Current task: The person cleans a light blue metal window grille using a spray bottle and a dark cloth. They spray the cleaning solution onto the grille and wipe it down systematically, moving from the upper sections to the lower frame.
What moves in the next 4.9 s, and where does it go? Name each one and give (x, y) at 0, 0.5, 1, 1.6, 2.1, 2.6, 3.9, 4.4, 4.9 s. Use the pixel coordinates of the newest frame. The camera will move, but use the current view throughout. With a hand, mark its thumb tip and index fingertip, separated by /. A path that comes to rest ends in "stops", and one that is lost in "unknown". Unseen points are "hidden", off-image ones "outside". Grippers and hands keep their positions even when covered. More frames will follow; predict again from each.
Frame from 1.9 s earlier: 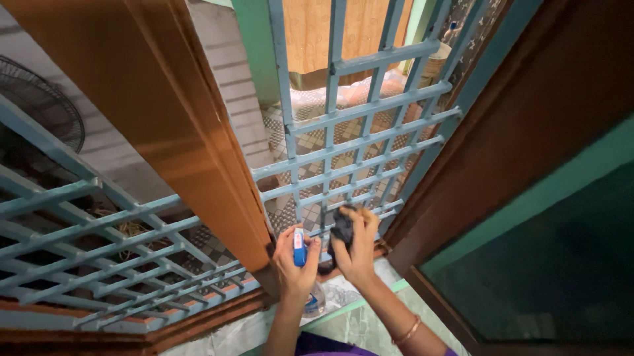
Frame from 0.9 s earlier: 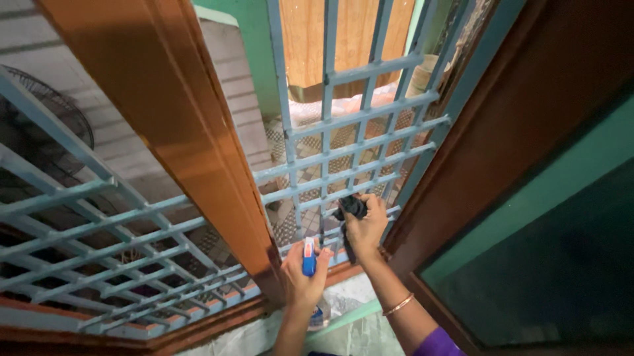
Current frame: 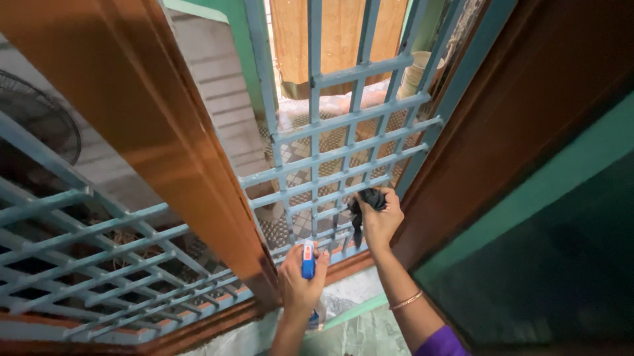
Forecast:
clear spray bottle with blue nozzle: (309, 269) (320, 265) (318, 265) (324, 266) (338, 266) (342, 262) (285, 286) (282, 289) (305, 282)
dark cloth: (369, 202) (368, 205) (383, 190) (375, 199) (368, 235) (362, 248) (356, 230) (312, 248) (343, 241)
left hand: (324, 253)/(315, 252) (336, 251)/(326, 243) (335, 250)/(326, 247) (340, 250)/(331, 253) (356, 254)/(346, 251) (354, 257)/(340, 240) (300, 269)/(297, 264) (298, 273)/(290, 279) (318, 269)/(310, 271)
right hand: (358, 194)/(370, 195) (357, 194)/(373, 196) (373, 183)/(389, 172) (366, 196)/(382, 184) (377, 222)/(373, 218) (369, 240)/(361, 233) (355, 237)/(361, 218) (314, 255)/(309, 238) (337, 245)/(343, 231)

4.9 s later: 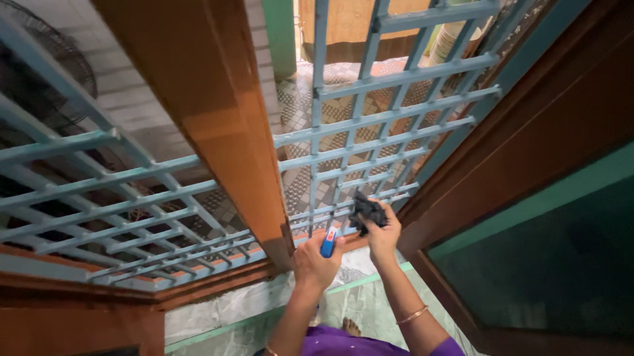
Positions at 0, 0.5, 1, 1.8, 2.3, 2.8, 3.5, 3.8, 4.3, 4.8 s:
clear spray bottle with blue nozzle: (327, 249) (382, 228) (343, 250) (264, 272) (292, 288) (325, 244) (319, 240) (318, 241) (322, 247) (300, 280)
dark cloth: (367, 213) (408, 223) (405, 204) (328, 209) (306, 220) (326, 209) (372, 214) (397, 199) (392, 207) (363, 213)
left hand: (342, 238)/(333, 239) (398, 221)/(387, 220) (356, 228)/(348, 230) (281, 251)/(266, 248) (306, 265)/(293, 256) (340, 232)/(326, 221) (335, 238)/(324, 236) (334, 239)/(324, 236) (339, 241)/(329, 237) (317, 265)/(308, 263)
right hand: (360, 216)/(368, 202) (401, 224)/(409, 212) (403, 209)/(409, 195) (331, 221)/(323, 210) (313, 232)/(305, 216) (328, 228)/(329, 210) (376, 222)/(375, 204) (396, 204)/(404, 189) (391, 215)/(392, 198) (367, 224)/(363, 207)

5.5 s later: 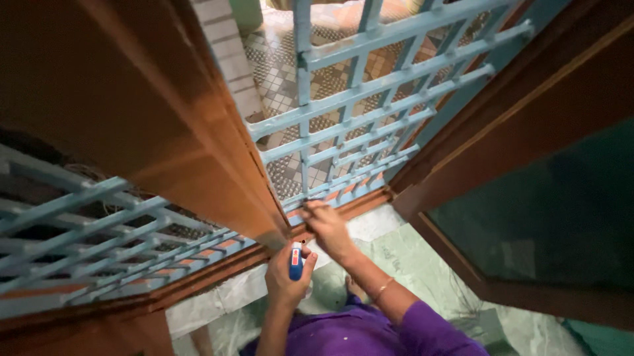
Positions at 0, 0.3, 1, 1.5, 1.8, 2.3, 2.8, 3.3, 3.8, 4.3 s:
clear spray bottle with blue nozzle: (295, 271) (299, 261) (309, 239) (301, 241) (301, 249) (295, 260) (297, 254) (300, 246) (317, 227) (327, 225)
dark cloth: (307, 208) (322, 199) (342, 221) (326, 214) (301, 205) (303, 211) (308, 213) (305, 209) (335, 202) (324, 203)
left hand: (315, 254)/(304, 250) (319, 248)/(310, 245) (323, 226)/(314, 233) (315, 227)/(309, 232) (316, 235)/(310, 235) (307, 243)/(302, 244) (313, 239)/(307, 240) (316, 234)/(310, 233) (330, 214)/(324, 215) (340, 213)/(332, 220)
right hand: (311, 223)/(303, 209) (324, 212)/(319, 198) (344, 225)/(342, 213) (327, 219)/(326, 204) (298, 206)/(297, 195) (300, 209)/(297, 202) (299, 211)/(303, 198) (303, 205)/(304, 191) (329, 203)/(334, 199) (319, 198)/(318, 198)

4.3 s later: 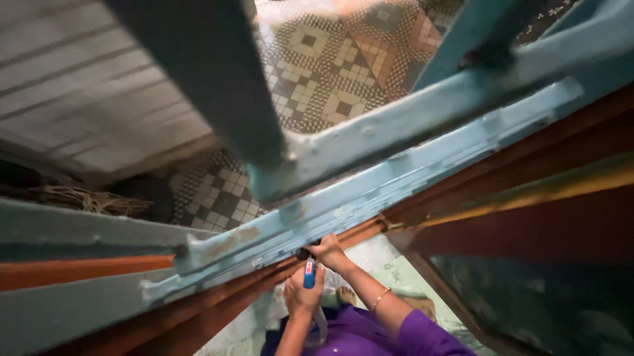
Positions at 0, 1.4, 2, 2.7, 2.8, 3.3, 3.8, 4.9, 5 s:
clear spray bottle with blue nozzle: (309, 281) (294, 313) (306, 318) (300, 311) (300, 312) (303, 315) (316, 299) (325, 303) (325, 301)
dark cloth: (308, 250) (322, 260) (325, 242) (330, 237) (326, 239) (358, 243) (344, 231) (362, 219) (370, 216)
left hand: (324, 268)/(315, 273) (312, 297)/(300, 290) (317, 298)/(307, 295) (313, 294)/(303, 293) (314, 294)/(304, 292) (315, 296)/(304, 293) (331, 282)/(317, 279) (337, 284)/(326, 282) (336, 284)/(327, 282)
right hand: (302, 245)/(302, 243) (318, 254)/(324, 243) (329, 240)/(326, 229) (325, 232)/(325, 228) (323, 235)/(325, 225) (362, 249)/(361, 230) (344, 226)/(344, 214) (361, 213)/(365, 202) (365, 214)/(369, 201)

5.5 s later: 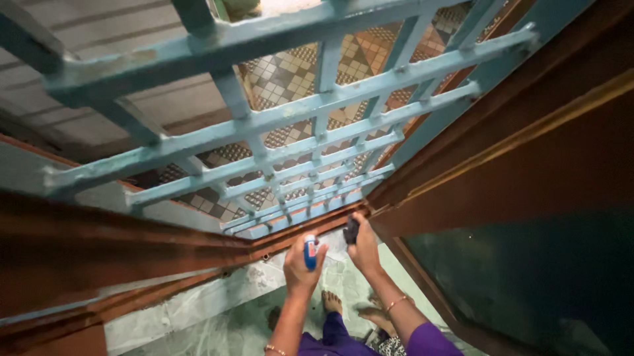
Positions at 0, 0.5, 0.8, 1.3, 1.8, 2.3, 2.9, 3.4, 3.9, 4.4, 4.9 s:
clear spray bottle with blue nozzle: (310, 258) (341, 247) (321, 251) (280, 273) (247, 294) (241, 289) (244, 280) (249, 280) (244, 280) (247, 277) (251, 275)
dark cloth: (351, 229) (355, 234) (350, 244) (345, 246) (339, 251) (249, 245) (272, 231) (266, 248) (337, 217) (344, 203) (344, 205)
left hand: (326, 246)/(314, 234) (353, 242)/(341, 242) (332, 245)/(323, 245) (291, 265)/(286, 268) (259, 272)/(254, 274) (253, 270)/(246, 267) (254, 260)/(247, 259) (256, 258)/(248, 260) (252, 260)/(246, 261) (254, 257)/(248, 258) (257, 256)/(252, 257)
right hand: (354, 239)/(354, 214) (350, 250)/(350, 229) (351, 257)/(349, 231) (347, 259)/(345, 233) (340, 259)/(338, 242) (257, 254)/(248, 247) (279, 244)/(268, 236) (279, 256)/(264, 245) (339, 229)/(336, 211) (348, 209)/(348, 195) (351, 209)/(352, 193)

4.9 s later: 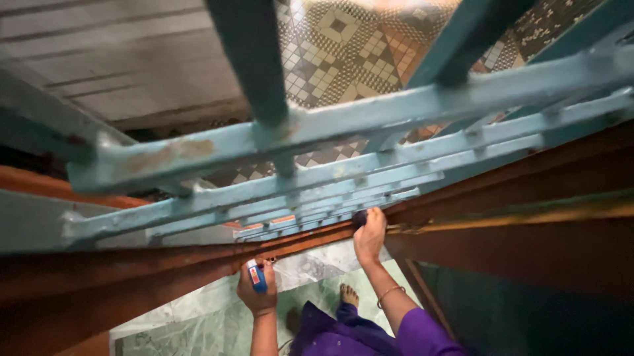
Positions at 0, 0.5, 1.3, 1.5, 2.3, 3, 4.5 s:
clear spray bottle with blue nozzle: (259, 281) (256, 285) (256, 278) (256, 279) (255, 282) (254, 281) (243, 289)
dark cloth: (360, 219) (365, 218) (335, 224) (348, 222) (315, 237) (313, 243) (256, 247)
left hand: (266, 262)/(261, 263) (267, 266)/(261, 264) (266, 260)/(261, 260) (267, 261)/(262, 260) (265, 264)/(260, 264) (266, 264)/(261, 264) (258, 273)/(251, 271)
right hand: (366, 224)/(369, 208) (369, 222)/(376, 209) (343, 239)/(338, 220) (350, 230)/(351, 213) (323, 250)/(315, 229) (321, 250)/(312, 243) (258, 252)/(254, 237)

